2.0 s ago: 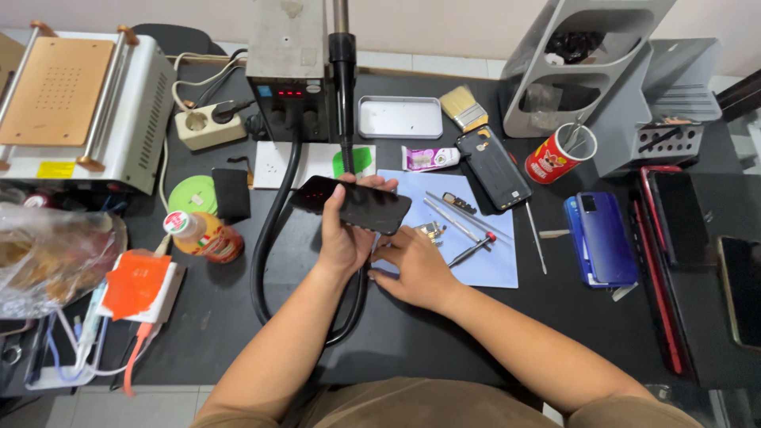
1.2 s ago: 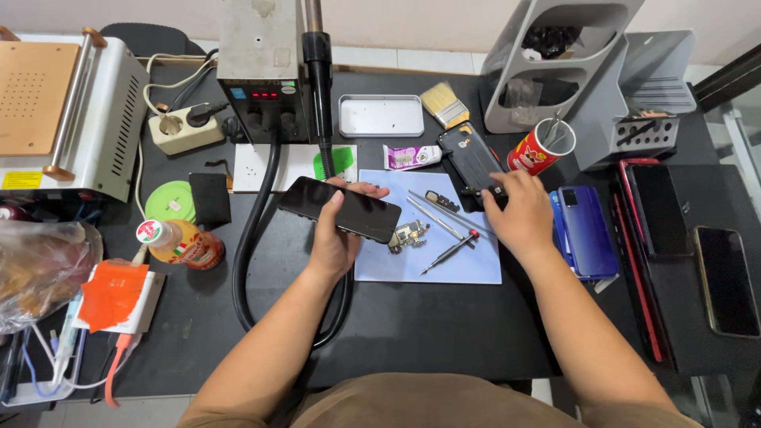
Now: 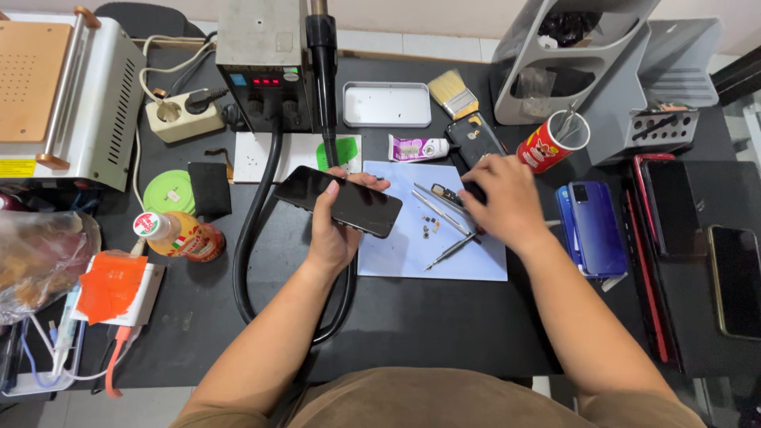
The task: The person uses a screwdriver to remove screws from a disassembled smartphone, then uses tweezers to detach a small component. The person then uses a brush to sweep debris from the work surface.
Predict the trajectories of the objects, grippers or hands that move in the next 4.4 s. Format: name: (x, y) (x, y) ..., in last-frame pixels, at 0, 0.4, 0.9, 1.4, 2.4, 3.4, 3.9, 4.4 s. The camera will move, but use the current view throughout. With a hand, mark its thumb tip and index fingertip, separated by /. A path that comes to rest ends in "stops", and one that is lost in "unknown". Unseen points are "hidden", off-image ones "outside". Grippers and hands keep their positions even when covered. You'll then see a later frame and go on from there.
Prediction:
small black speaker module: (446, 194) (446, 194) (446, 195) (496, 149) (492, 142) stops
tiny copper flex component: (433, 221) (433, 221) (433, 221) (433, 221) (433, 221) (429, 225) (494, 164) hidden
right hand: (463, 197)/(467, 183) (453, 204)/(458, 195) (452, 206)/(457, 196) (505, 158)/(509, 149) (435, 230)/(438, 224) (431, 231)/(434, 224) (491, 171)/(493, 157) (425, 243)/(424, 223)

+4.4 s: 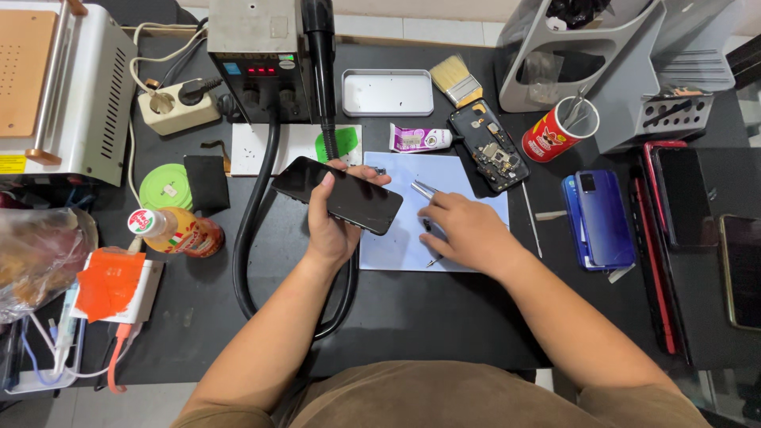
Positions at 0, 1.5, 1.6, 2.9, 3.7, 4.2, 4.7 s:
precision screwdriver with red cap: (436, 259) (436, 259) (436, 259) (436, 259) (463, 253) (458, 228) (446, 178)
black plastic board cover: hidden (375, 178) (376, 179) (476, 123) stops
left hand: (326, 176)/(346, 166) (291, 175)/(334, 164) (291, 176)/(333, 165) (320, 182)/(348, 166) (309, 183)/(343, 168) (311, 183)/(343, 168) (318, 182)/(350, 167)
right hand: (426, 238)/(426, 217) (383, 198)/(379, 169) (384, 197)/(379, 171) (454, 237)/(451, 217) (461, 233)/(459, 220) (446, 219)/(455, 202) (436, 167)/(429, 160)

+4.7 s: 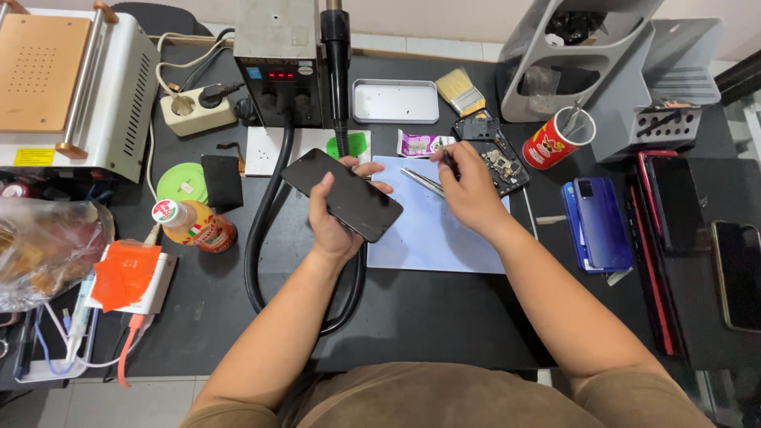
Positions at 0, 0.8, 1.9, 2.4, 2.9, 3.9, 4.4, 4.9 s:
black-screened smartphone with open back: (342, 195) (370, 208) (354, 204) (435, 286) (425, 294) stops
paintbrush with red-tipped handle: (463, 94) (463, 94) (463, 94) (463, 94) (463, 94) (463, 94) (463, 94) (451, 83)
precision screwdriver with red cap: (452, 163) (465, 144) (544, 207) (546, 215) (548, 223) stops
metal tweezers: (426, 178) (426, 178) (426, 178) (426, 178) (437, 181) (546, 215) (536, 239) (536, 239)
slim silver craft knife: (423, 184) (423, 184) (423, 184) (423, 184) (433, 183) (541, 229) (526, 247) (526, 247)
left hand: (327, 174)/(357, 161) (363, 195)/(407, 172) (326, 173)/(380, 164) (453, 317)/(456, 258) (449, 326)/(449, 264) (444, 272)/(434, 225) (380, 225)/(369, 194) (361, 215)/(359, 200)
right hand: (439, 162)/(432, 156) (446, 141)/(441, 135) (519, 207)/(535, 197) (467, 208)/(475, 192) (445, 203)/(451, 193) (527, 263)/(537, 243) (481, 159)/(499, 149) (445, 105)/(470, 66)

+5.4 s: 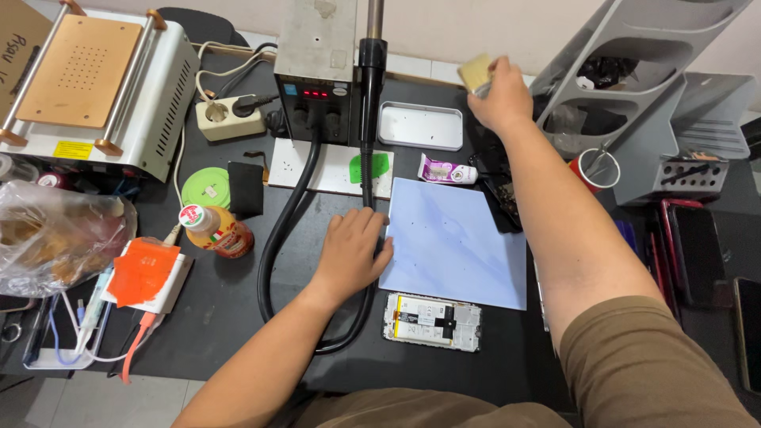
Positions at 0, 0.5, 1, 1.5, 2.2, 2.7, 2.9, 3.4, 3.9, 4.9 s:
paintbrush with red-tipped handle: (480, 78) (501, 138) (475, 260) (490, 248) (449, 230) (437, 187) (412, 223) (422, 190) (406, 203) (446, 178)
left hand: (388, 241)/(385, 225) (411, 251)/(391, 209) (462, 257)/(468, 248) (478, 264)/(473, 218) (376, 221)/(369, 203) (356, 216)/(351, 203) (359, 217)/(353, 204) (350, 223)/(347, 207) (331, 233)/(335, 209) (325, 245)/(328, 218)
right hand: (472, 99)/(494, 68) (503, 156)/(564, 99) (508, 258)/(494, 256) (478, 269)/(472, 247) (436, 244)/(430, 229) (419, 199)/(423, 184) (404, 215)/(404, 201) (405, 202)/(407, 193) (394, 205)/(394, 190) (432, 183)/(432, 175)

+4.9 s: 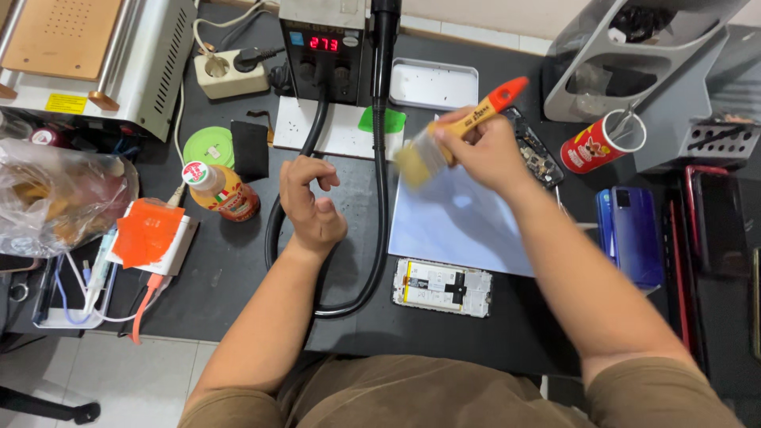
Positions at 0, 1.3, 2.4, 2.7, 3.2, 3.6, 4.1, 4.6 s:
paintbrush with red-tipped handle: (454, 132) (527, 179) (440, 119) (410, 113) (438, 144) (420, 143) (421, 156) (478, 147)
light blue work mat: (459, 210) (459, 210) (459, 210) (459, 210) (459, 210) (459, 210) (461, 215) (474, 216)
left hand: (328, 196)/(330, 170) (340, 194)/(338, 170) (352, 174)/(344, 167) (353, 168)/(343, 163) (353, 164)/(343, 160) (352, 164)/(344, 160) (351, 163)/(344, 160) (416, 230)/(411, 202)
right hand: (438, 139)/(438, 131) (518, 203)/(531, 196) (427, 129)/(425, 122) (400, 129)/(406, 121) (424, 142)/(412, 138) (415, 146)/(409, 141) (411, 156)/(405, 151) (460, 152)/(454, 147)

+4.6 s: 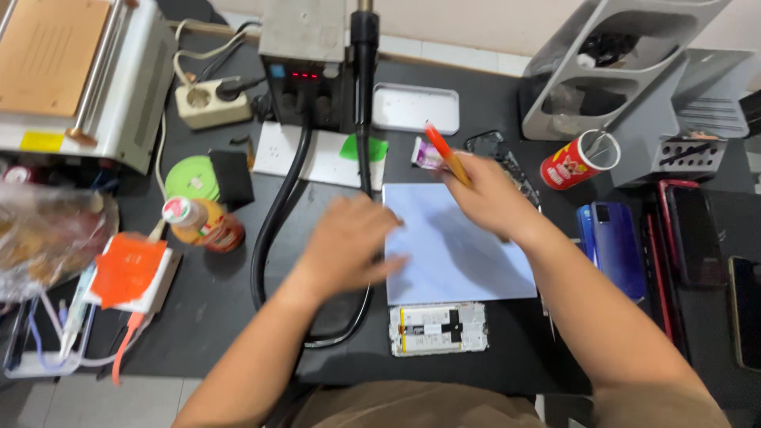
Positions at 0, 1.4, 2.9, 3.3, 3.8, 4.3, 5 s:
paintbrush with red-tipped handle: (461, 172) (533, 294) (442, 216) (429, 152) (467, 233) (496, 193) (513, 240)
left hand: (402, 259)/(396, 231) (384, 299)/(399, 272) (401, 255)/(392, 244) stops
right hand: (444, 177)/(438, 173) (501, 306)/(493, 275) (437, 223)/(436, 215) (424, 152)/(428, 147) (457, 241)/(457, 234) (484, 198)/(484, 192) (494, 224)/(508, 229)

